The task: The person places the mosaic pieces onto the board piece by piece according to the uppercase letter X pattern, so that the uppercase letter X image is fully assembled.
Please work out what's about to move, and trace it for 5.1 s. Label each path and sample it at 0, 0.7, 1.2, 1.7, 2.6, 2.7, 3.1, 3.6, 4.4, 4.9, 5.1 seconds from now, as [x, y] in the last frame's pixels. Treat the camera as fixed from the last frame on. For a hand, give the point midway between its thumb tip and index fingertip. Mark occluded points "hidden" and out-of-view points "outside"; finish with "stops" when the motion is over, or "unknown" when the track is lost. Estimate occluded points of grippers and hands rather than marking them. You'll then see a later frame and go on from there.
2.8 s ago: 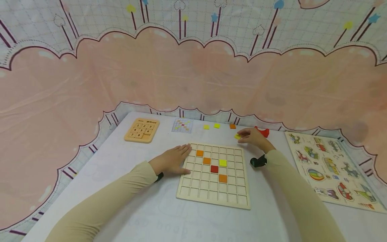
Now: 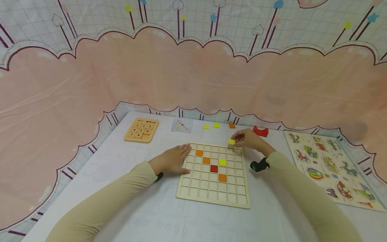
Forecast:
yellow square mosaic tile: [232, 142] [231, 153] [231, 156] stops
orange square mosaic tile: [232, 126] [232, 126] [232, 126] [232, 126] [232, 126] [232, 126] [232, 126] [231, 126] [229, 131] [227, 135] [226, 137]
right hand: [228, 143] [227, 155] [227, 157] [227, 157] [227, 157] [226, 157] [226, 143] [227, 129] [227, 132] [224, 134] [222, 135]

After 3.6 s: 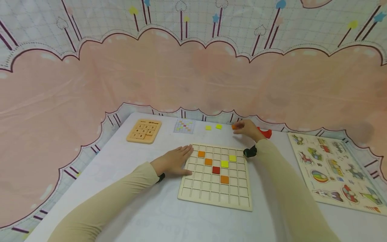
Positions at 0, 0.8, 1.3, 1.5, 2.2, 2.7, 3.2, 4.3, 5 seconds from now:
orange square mosaic tile: [234, 127] [232, 132] [230, 136] [229, 138] [227, 139] [226, 141] [230, 156] [234, 188] [235, 188]
right hand: [229, 130] [229, 133] [226, 135] [225, 136] [223, 139] [222, 142] [227, 157] [231, 189] [231, 188]

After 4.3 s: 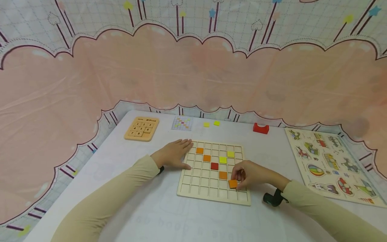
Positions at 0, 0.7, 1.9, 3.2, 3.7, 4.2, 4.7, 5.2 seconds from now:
yellow square mosaic tile: [217, 123] [217, 123] [217, 123] [217, 132] [219, 137] [219, 138] [219, 138] [219, 142]
right hand: [229, 185] [229, 184] [221, 138] [213, 131] [215, 136] [216, 139] [216, 139] [215, 144]

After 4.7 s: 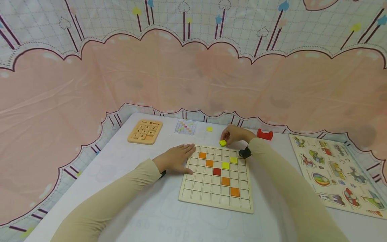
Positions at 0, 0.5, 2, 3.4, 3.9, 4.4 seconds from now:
yellow square mosaic tile: [223, 143] [222, 147] [208, 177] stops
right hand: [219, 144] [218, 149] [205, 178] [213, 143] [209, 131] [206, 131]

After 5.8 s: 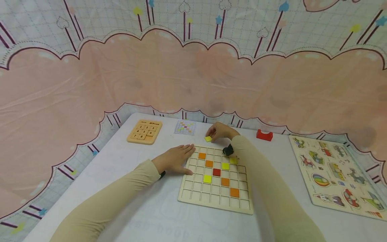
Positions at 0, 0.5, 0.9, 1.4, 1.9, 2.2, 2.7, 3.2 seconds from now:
yellow square mosaic tile: [208, 138] [210, 139] [215, 137] [215, 143] [213, 160] [206, 172] [199, 183] hidden
right hand: [205, 139] [207, 140] [211, 138] [211, 144] [208, 162] [203, 174] [196, 184] unknown

